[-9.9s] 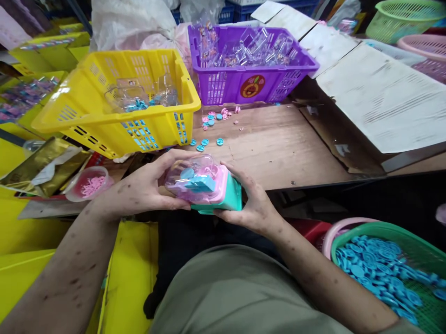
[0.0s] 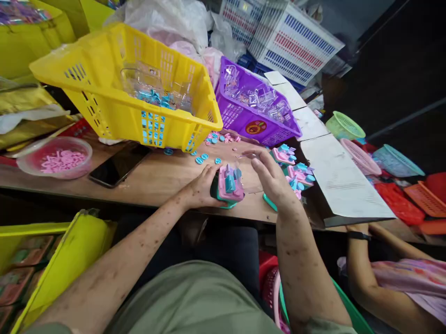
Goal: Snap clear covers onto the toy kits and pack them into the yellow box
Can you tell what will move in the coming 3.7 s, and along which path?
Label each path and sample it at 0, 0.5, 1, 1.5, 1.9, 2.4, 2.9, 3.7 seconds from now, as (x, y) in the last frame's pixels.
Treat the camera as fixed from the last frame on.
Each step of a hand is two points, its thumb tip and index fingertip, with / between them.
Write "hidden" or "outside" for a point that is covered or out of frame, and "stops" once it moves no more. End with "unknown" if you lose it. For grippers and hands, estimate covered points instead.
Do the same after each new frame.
clear plastic cover: (245, 161) (231, 171) (223, 177) (222, 177) (225, 175) (227, 179) (227, 179) (224, 177)
right hand: (251, 158)/(245, 153) (246, 158)/(232, 153) (235, 164)/(227, 157) (238, 167)/(228, 157) (238, 167)/(227, 158) (241, 170)/(229, 161) (220, 155)/(228, 160) (215, 144)/(218, 152)

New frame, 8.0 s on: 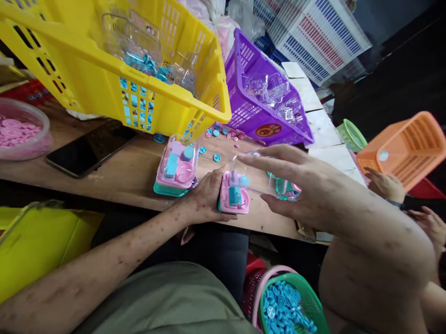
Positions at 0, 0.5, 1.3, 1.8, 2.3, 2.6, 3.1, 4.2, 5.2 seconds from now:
pink and green toy kit: (234, 193) (233, 193) (233, 192) (233, 194) (234, 194) (237, 193) (200, 164) (194, 167) (194, 167)
pink and green toy kit: (286, 186) (286, 186) (286, 186) (286, 186) (286, 186) (286, 186) (298, 185) (251, 204) (248, 198)
clear plastic cover: (249, 176) (240, 185) (234, 188) (234, 189) (234, 189) (243, 190) (204, 158) (198, 159) (198, 159)
left hand: (234, 219)/(232, 173) (234, 217)/(231, 168) (233, 213)/(232, 171) (235, 215)/(231, 174) (235, 213)/(231, 175) (237, 215)/(228, 163) (209, 186)/(232, 171) (242, 220)/(248, 180) (245, 224)/(245, 180)
right hand: (254, 195)/(237, 157) (227, 192)/(230, 159) (231, 185)/(223, 166) (231, 188)/(224, 168) (228, 187)/(223, 171) (248, 186)/(248, 160) (293, 172)/(304, 168) unknown

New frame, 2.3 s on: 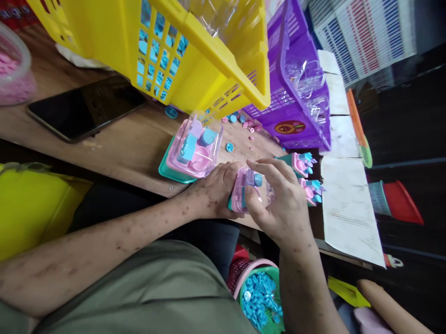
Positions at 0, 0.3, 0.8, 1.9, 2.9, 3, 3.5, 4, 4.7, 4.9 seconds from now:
pink and green toy kit: (243, 190) (251, 191) (219, 152) (211, 154) stops
pink and green toy kit: (311, 192) (311, 192) (310, 192) (257, 201) (257, 197) (258, 196) (256, 196) (255, 197) (265, 204) (254, 190)
clear plastic cover: (254, 188) (260, 190) (226, 147) (219, 145) stops
clear plastic cover: hidden hidden hidden hidden (303, 211) (296, 207) (275, 201) (273, 199) (271, 198) (259, 185)
left hand: (241, 209)/(246, 169) (244, 213)/(253, 157) (226, 180)/(257, 169) (243, 215)/(260, 177) (247, 221)/(258, 177) (247, 220)/(259, 178) (246, 217)/(258, 179) (247, 217)/(257, 178) (252, 232)/(275, 181) (249, 217)/(291, 208)
right hand: (247, 184)/(243, 165) (267, 186)/(272, 157) (308, 177)/(320, 175) unknown

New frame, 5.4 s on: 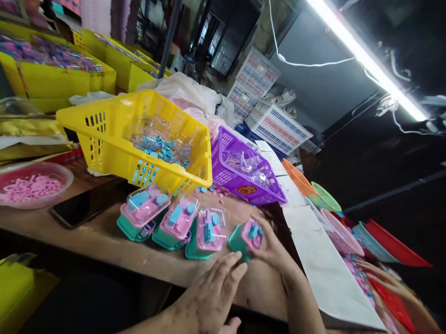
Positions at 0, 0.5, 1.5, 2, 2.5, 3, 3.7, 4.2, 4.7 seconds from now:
pink and green toy kit: (247, 238) (248, 264) (247, 263) (244, 263) (245, 267) (241, 267) (236, 279) (238, 277) (241, 271)
clear plastic cover: hidden (261, 174) (250, 228) (261, 231) (279, 242) (264, 235) (248, 228) stops
small purple toy piece: hidden hidden hidden hidden hidden hidden (208, 200) (251, 223) (255, 250)
left hand: (231, 321)/(251, 265) (225, 290)/(243, 242) (237, 295)/(240, 241) (240, 296)/(241, 241) (239, 301)/(241, 241) (235, 296)/(242, 244) (227, 304)/(238, 242) (231, 295)/(243, 241) (233, 297)/(243, 245)
right hand: (249, 242)/(252, 217) (254, 169)/(260, 168) (253, 233)/(250, 217) (259, 242)/(253, 216) (284, 237)/(272, 222) (228, 226)/(223, 213) (210, 203)/(206, 195) (251, 223)/(244, 219) (255, 258)/(249, 252)

